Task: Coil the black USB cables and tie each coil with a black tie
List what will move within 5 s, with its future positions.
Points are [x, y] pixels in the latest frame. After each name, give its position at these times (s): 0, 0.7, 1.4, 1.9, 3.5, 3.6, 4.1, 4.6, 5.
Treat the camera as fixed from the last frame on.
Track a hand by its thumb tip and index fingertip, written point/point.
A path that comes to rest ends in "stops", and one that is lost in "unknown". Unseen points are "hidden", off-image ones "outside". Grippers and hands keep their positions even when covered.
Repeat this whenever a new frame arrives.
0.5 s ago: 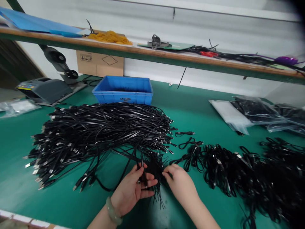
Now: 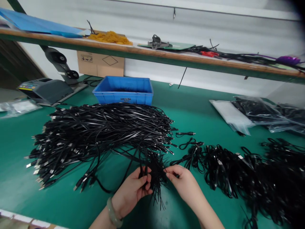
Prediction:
black USB cable: [143, 173] [156, 183] [153, 193] [157, 181] hidden hidden hidden hidden hidden
black USB cable: [109, 191] [109, 191] [109, 191] [109, 191] [94, 176] [144, 179] [149, 197] [158, 174] [155, 177]
black twist tie: [163, 169] [153, 182] [155, 177] [159, 179] hidden hidden hidden hidden hidden
left hand: [151, 177]/[150, 171] [156, 177]/[153, 192] [151, 172]/[156, 177] [158, 181]/[160, 181] [113, 167]/[119, 160] [133, 173]/[137, 169] [145, 171]/[139, 181] [155, 175]/[155, 186] [159, 180]/[156, 190]
right hand: [168, 173]/[163, 173] [155, 189]/[149, 180] [160, 181]/[157, 187] [162, 179]/[162, 185] [172, 171]/[169, 175] [160, 193]/[159, 203] [159, 180]/[155, 189] [164, 154]/[158, 158] [159, 159]/[157, 159]

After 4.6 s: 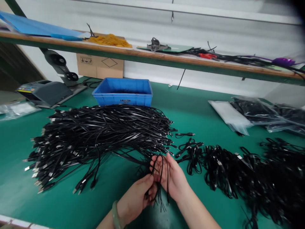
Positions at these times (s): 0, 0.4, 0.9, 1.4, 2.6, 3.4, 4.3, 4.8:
black USB cable: [159, 175] [155, 179] [142, 173] [143, 174] [153, 176] [151, 183] [190, 158] hidden
black USB cable: hidden hidden hidden hidden hidden hidden [135, 146] [154, 165]
black twist tie: hidden hidden [160, 171] [161, 166] [152, 178] [155, 177] hidden hidden
left hand: [155, 176]/[155, 188] [160, 182]/[157, 192] [147, 170]/[145, 181] [149, 171]/[147, 181] [153, 172]/[152, 183] [147, 180]/[157, 173] [138, 147]/[139, 144] [153, 175]/[156, 175]
right hand: [164, 155]/[158, 160] [160, 160]/[157, 160] [163, 171]/[161, 174] [163, 166]/[162, 171] [156, 178]/[152, 179] [157, 184]/[157, 187] [196, 160]/[191, 154] [166, 163]/[153, 159]

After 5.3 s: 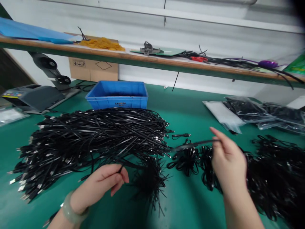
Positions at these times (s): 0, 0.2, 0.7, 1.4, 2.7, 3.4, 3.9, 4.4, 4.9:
black USB cable: [172, 149] [144, 162] [144, 204] [151, 195] [140, 174] [146, 182] [155, 186] [149, 181] [151, 179]
black twist tie: hidden hidden hidden hidden [158, 178] [149, 177] [150, 188] [153, 175] [155, 182]
left hand: [125, 174]/[128, 181] [136, 172]/[144, 169] [146, 224]/outside [143, 181]/[138, 188] [144, 172]/[141, 181] [151, 179]/[150, 183] [152, 183]/[149, 196] [142, 173]/[153, 191] [147, 189]/[155, 194]
right hand: [202, 145]/[200, 132] [168, 173]/[160, 165] [154, 199]/[147, 201] [165, 206]/[154, 189] [161, 180]/[159, 181] [152, 176]/[155, 184] [148, 194]/[145, 184] [157, 175]/[152, 179] [156, 180]/[154, 184]

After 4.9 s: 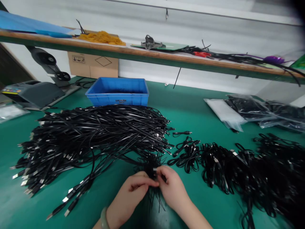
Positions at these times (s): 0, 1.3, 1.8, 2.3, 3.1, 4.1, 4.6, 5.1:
black USB cable: hidden [147, 139] [177, 178] [151, 135] [156, 186] [140, 171] [143, 172] [155, 176]
black twist tie: hidden hidden hidden hidden hidden [165, 174] [159, 169] [150, 175]
left hand: [148, 185]/[156, 190] [141, 169]/[146, 164] [143, 174]/[149, 179] [134, 172]/[138, 173] [145, 170]/[142, 177] [144, 169]/[142, 179] [147, 169]/[147, 177] [150, 174]/[151, 187]
right hand: [157, 176]/[155, 180] [148, 137]/[146, 136] unknown

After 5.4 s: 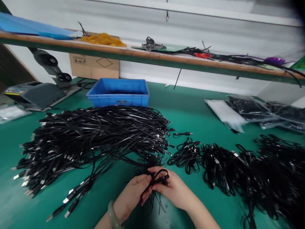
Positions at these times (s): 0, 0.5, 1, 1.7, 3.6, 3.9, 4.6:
black USB cable: hidden hidden hidden hidden [119, 177] [137, 177] [146, 200]
black twist tie: [152, 181] [154, 175] [155, 178] [154, 179] hidden hidden hidden
left hand: [152, 175]/[149, 193] [146, 171]/[156, 194] [154, 188]/[158, 196] [155, 180]/[154, 184] unknown
right hand: [153, 186]/[148, 180] [157, 174]/[153, 177] [159, 173]/[158, 180] [158, 178]/[157, 184] [183, 152]/[176, 149] [153, 192]/[150, 206] [160, 187]/[150, 199]

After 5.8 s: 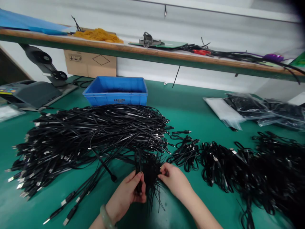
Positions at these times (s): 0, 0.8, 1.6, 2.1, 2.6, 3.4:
black USB cable: [139, 173] [142, 170] [155, 178] [151, 174] [152, 179] [148, 185]
black twist tie: [159, 174] [151, 170] [149, 181] [154, 169] [152, 175] [153, 176]
left hand: [144, 171]/[144, 180] [143, 171]/[145, 175] [152, 175]/[147, 189] [144, 170]/[154, 186] [149, 187]/[149, 193] [147, 182]/[155, 176]
right hand: [162, 173]/[162, 173] [153, 174]/[152, 167] [151, 188]/[146, 174] [158, 172]/[153, 174] [156, 173]/[153, 179] [152, 182]/[155, 186]

